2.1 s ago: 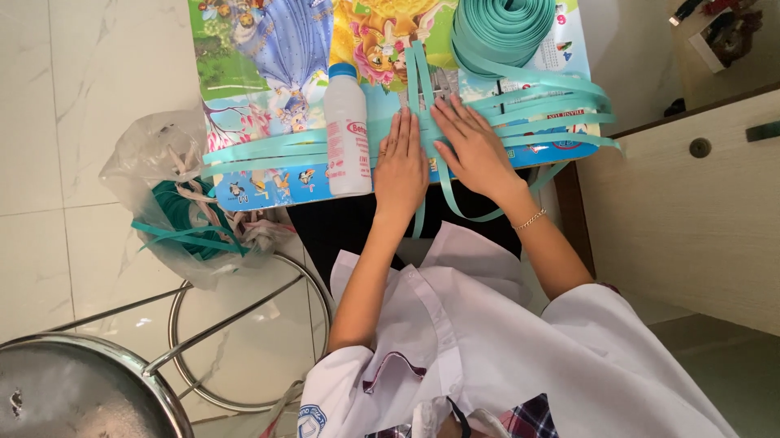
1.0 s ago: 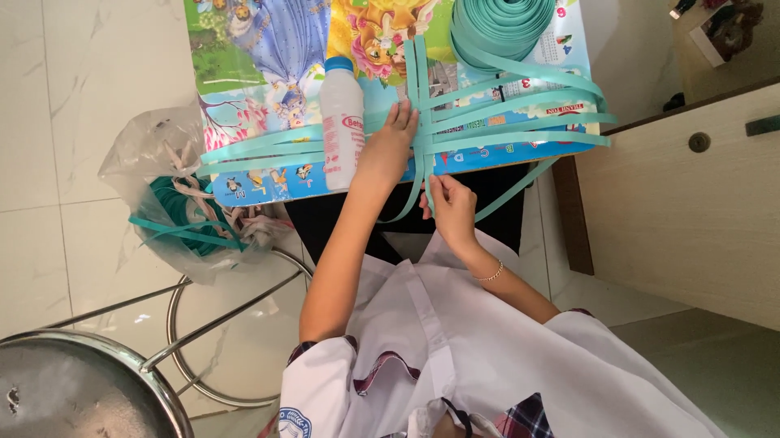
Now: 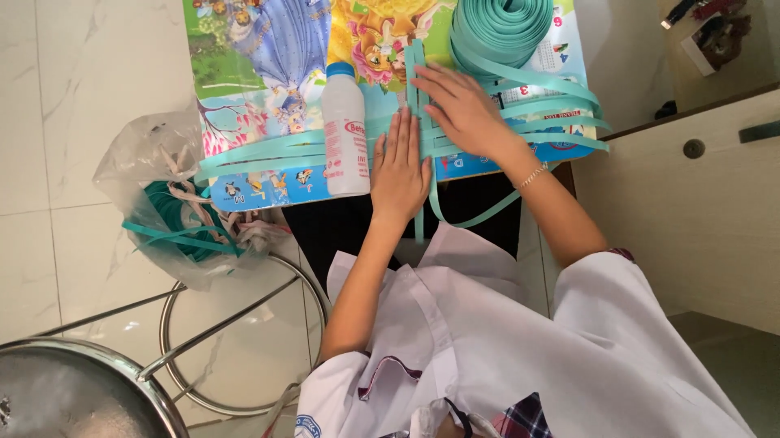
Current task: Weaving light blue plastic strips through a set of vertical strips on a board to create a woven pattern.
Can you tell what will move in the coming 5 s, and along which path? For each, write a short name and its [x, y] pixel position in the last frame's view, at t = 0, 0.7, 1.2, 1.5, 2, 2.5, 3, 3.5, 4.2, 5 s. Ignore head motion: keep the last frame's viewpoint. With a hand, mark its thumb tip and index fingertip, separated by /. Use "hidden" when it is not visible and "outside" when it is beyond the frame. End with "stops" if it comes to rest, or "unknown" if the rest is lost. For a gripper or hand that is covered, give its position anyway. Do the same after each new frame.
short light blue plastic strip: [413, 106] [413, 106] [413, 106] [413, 106] [418, 177] [418, 184] [432, 187] [432, 186] [421, 189] [427, 191]
left hand: [428, 153]/[416, 114] [372, 156]/[316, 138] [372, 125]/[311, 83] [373, 121]/[314, 89] [417, 221]/[406, 227] [417, 245]/[409, 219] [412, 225]/[416, 223] [421, 201]/[414, 207] [397, 204]/[375, 190] [391, 192]/[384, 184]
right hand: [426, 107]/[412, 81] [412, 121]/[398, 89] [412, 124]/[400, 90] [410, 134]/[402, 93] [410, 146]/[394, 111] stops

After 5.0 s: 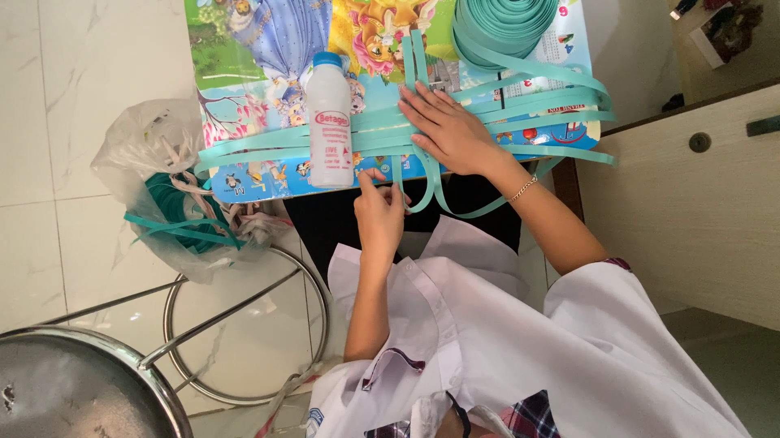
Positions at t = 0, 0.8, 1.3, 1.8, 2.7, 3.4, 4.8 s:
left hand: [394, 187]/[387, 179] [403, 178]/[398, 167] [414, 176]/[402, 163] [409, 176]/[401, 168] [404, 168]/[399, 146] [400, 159]/[399, 154] [426, 168]/[416, 172]
right hand: [412, 137]/[395, 105] [412, 138]/[395, 105] [412, 138]/[396, 105] [412, 136]/[395, 104] [410, 139]/[394, 116] [413, 133]/[396, 116] [414, 137]/[395, 128]

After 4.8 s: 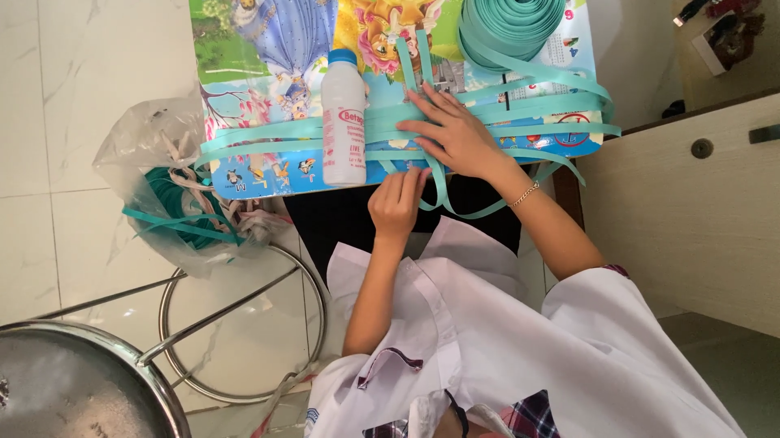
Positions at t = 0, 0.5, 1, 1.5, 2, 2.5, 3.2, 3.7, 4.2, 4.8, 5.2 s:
left hand: [427, 168]/[418, 171] [392, 199]/[377, 208] [402, 211]/[403, 199] [409, 175]/[395, 169] [410, 194]/[400, 188] [399, 184]/[401, 177] [398, 164]/[396, 167] [396, 156]/[393, 156] [401, 180]/[408, 158] [401, 167]/[412, 156] [401, 165]/[411, 157]

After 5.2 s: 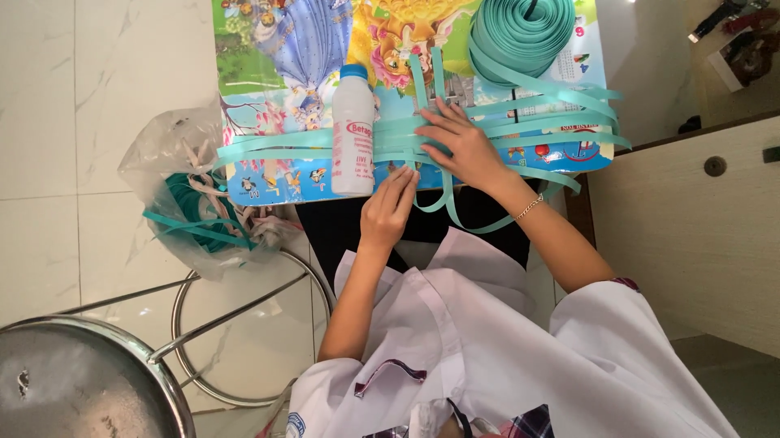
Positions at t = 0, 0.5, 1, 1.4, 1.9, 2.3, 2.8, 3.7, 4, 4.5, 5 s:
short light blue plastic strip: [446, 192] [434, 183] [434, 191] [436, 189] [433, 182] [434, 189] stops
left hand: [409, 179]/[419, 171] [402, 172]/[406, 165] [399, 181]/[403, 175] [401, 177]/[404, 168] [405, 171]/[405, 164] [402, 181]/[406, 172] [401, 178]/[405, 167] [404, 181]/[407, 172] [404, 181]/[407, 171] [409, 169]/[412, 166] [400, 166]/[409, 157]
right hand: [421, 145]/[413, 134] [422, 141]/[411, 135] [430, 148]/[414, 150] [428, 146]/[416, 145] [421, 149]/[409, 134] [418, 149]/[411, 132] [417, 146]/[413, 133] [417, 143]/[417, 135] [416, 142]/[412, 135] [415, 143]/[412, 136] [419, 132]/[404, 132]

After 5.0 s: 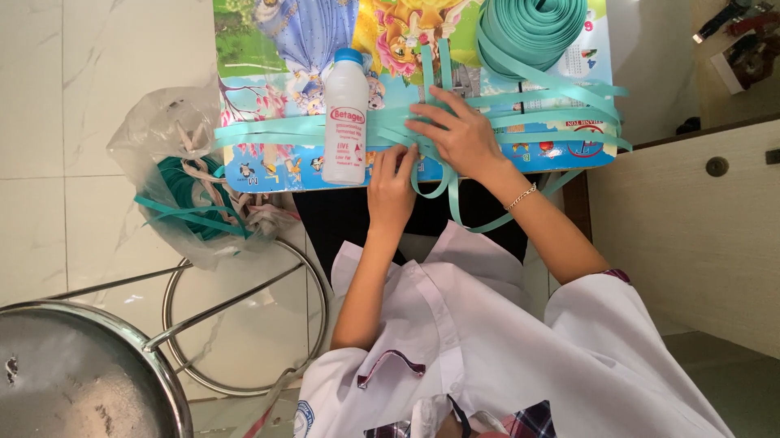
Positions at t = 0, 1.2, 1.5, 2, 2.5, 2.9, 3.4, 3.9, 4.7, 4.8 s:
light blue plastic strip: [428, 150] [428, 150] [448, 155] [459, 151] [459, 146] [448, 168] [446, 184] [445, 158] [441, 148] [441, 148]
left hand: [406, 156]/[416, 147] [393, 181]/[390, 150] [392, 182]/[392, 151] [394, 183]/[390, 153] [409, 200]/[413, 157] [419, 192]/[417, 171] [401, 198]/[405, 167] [368, 158]/[328, 122] [376, 160]/[335, 125] [378, 158]/[336, 122]
right hand: [426, 121]/[411, 121] [475, 108]/[450, 92] [536, 188]/[536, 180] [578, 176]/[576, 171] [559, 148]/[562, 148] [525, 147]/[527, 143] [512, 205]/[507, 205] [505, 176]/[496, 168] [476, 149]/[466, 146] [473, 147]/[462, 143]

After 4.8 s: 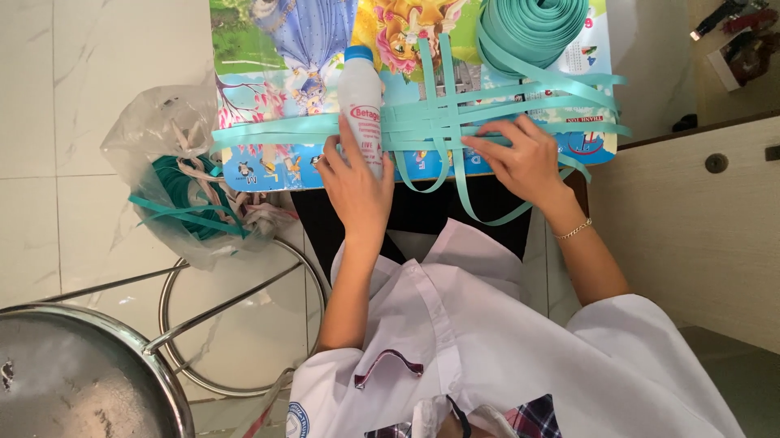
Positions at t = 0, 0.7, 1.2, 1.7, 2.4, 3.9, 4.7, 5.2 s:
short light blue plastic strip: [444, 167] [444, 167] [444, 167] [436, 139] [442, 143] [442, 143] [447, 153] [448, 154]
left hand: [381, 155]/[339, 119] [386, 156]/[344, 122] [416, 167]/[416, 142] [427, 163]/[402, 122] [427, 163]/[403, 124] [429, 165]/[406, 124] [439, 166]/[409, 120] [435, 168]/[407, 120]
right hand: [477, 144]/[466, 140] [470, 142]/[462, 126] [420, 119]/[417, 96] [413, 113]/[412, 101] [431, 99]/[419, 99] [421, 99]/[414, 103] [411, 112]/[416, 111] [413, 115]/[400, 108]

